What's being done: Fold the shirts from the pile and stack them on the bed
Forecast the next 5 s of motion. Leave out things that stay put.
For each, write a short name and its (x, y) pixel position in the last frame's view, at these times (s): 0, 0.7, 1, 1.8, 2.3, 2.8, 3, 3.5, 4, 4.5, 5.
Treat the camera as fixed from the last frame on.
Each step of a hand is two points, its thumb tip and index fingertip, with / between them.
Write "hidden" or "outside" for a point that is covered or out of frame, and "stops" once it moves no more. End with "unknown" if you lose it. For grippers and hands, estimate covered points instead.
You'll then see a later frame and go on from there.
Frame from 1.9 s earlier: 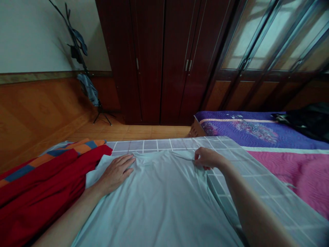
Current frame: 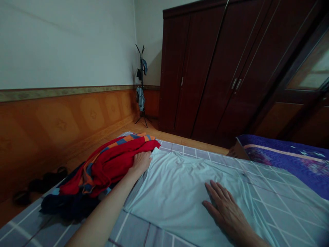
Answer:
left hand: (150, 158)/(150, 156) (152, 152)/(153, 154) (153, 152)/(154, 152) (153, 159)/(156, 152) (163, 168)/(165, 158) (170, 176)/(172, 165) (173, 179)/(173, 166) (188, 172)/(186, 161) (169, 180)/(168, 165) (160, 205)/(161, 182) (163, 213)/(166, 191)
right hand: (205, 203)/(205, 187) (204, 203)/(205, 186) (204, 202)/(204, 186) (205, 203)/(205, 186) (204, 202)/(205, 186) (199, 210)/(198, 191) (196, 213)/(195, 191) (197, 215)/(195, 192) (196, 213)/(196, 191) (194, 216)/(194, 193) (203, 226)/(202, 201)

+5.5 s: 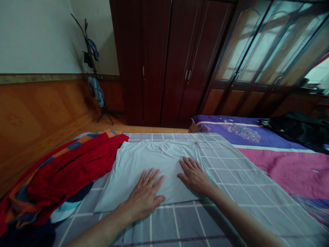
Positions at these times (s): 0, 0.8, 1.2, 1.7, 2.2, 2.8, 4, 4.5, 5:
pale blue-grey T-shirt: (157, 172) (154, 173) (156, 173) (156, 173) (157, 173) (159, 172) (159, 169) (151, 171) (135, 166)
right hand: (180, 175)/(180, 162) (161, 155)/(165, 146) (179, 156)/(181, 148) (185, 164)/(188, 154) (197, 171)/(199, 160) (197, 182)/(197, 169) (212, 180)/(215, 178) unknown

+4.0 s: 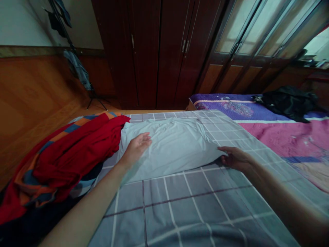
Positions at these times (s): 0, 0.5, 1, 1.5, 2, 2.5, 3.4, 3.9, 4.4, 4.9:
pale blue-grey T-shirt: (164, 146) (160, 147) (144, 144) (142, 145) (144, 146) (146, 147) (152, 148) (172, 173) (170, 170) (169, 164)
left hand: (152, 141)/(151, 135) (133, 131)/(134, 131) unknown

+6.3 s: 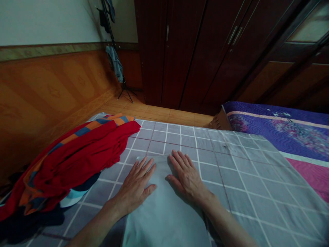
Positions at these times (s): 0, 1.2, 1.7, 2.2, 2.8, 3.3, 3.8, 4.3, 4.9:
pale blue-grey T-shirt: (163, 202) (164, 206) (162, 217) (164, 222) (161, 224) (162, 226) (162, 226) (162, 227) (165, 223)
left hand: (154, 185)/(158, 166) (162, 203)/(161, 171) (165, 226)/(162, 179) outside/(161, 194) outside/(160, 197) outside/(158, 197) outside/(158, 198) outside/(159, 198) outside/(160, 198)
right hand: (170, 175)/(169, 157) (167, 180)/(172, 157) (155, 201)/(158, 172) (171, 218)/(174, 186) (155, 238)/(159, 198) (176, 210)/(185, 183) (172, 237)/(178, 202) (171, 189)/(178, 168) (170, 183)/(174, 165)

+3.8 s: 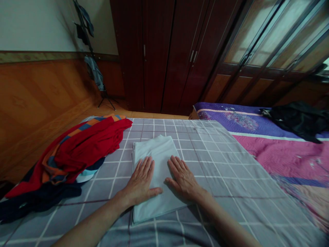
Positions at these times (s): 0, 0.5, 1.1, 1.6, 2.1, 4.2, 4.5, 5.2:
pale blue-grey T-shirt: (160, 177) (160, 179) (161, 176) (161, 176) (159, 175) (158, 173) (167, 167) (232, 154)
left hand: (161, 191)/(155, 163) (160, 191)/(155, 162) (161, 192)/(156, 161) (158, 166)/(151, 148) (157, 166)/(153, 149) (154, 142)/(152, 143) (165, 138)/(163, 140) (221, 123)/(220, 124)
right hand: (166, 180)/(168, 162) (163, 157)/(165, 144) (162, 154)/(163, 143) (160, 159)/(161, 145) (172, 202)/(169, 175) unknown

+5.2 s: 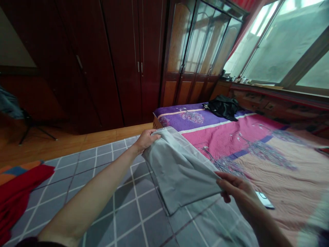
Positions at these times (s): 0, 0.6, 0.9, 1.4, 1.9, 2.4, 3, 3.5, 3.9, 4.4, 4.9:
pale blue-grey T-shirt: (178, 170) (180, 167) (178, 166) (178, 166) (179, 177) (174, 177) stops
left hand: (162, 137)/(163, 136) (167, 177)/(171, 171) (177, 197)/(175, 198) (170, 189)/(177, 187) (160, 168)/(163, 166) (155, 163)/(155, 154) (154, 161)/(155, 158) (160, 168)/(158, 156) (162, 171)/(159, 156) (162, 171)/(159, 156) unknown
right hand: (217, 179)/(211, 176) (208, 176)/(206, 177) (207, 175)/(206, 177) (211, 181)/(208, 180) (196, 159)/(195, 158) (180, 143)/(181, 144) (178, 142)/(180, 141) (176, 141)/(181, 137) (168, 145)/(176, 137) (164, 148)/(173, 140) (170, 144)/(179, 137)

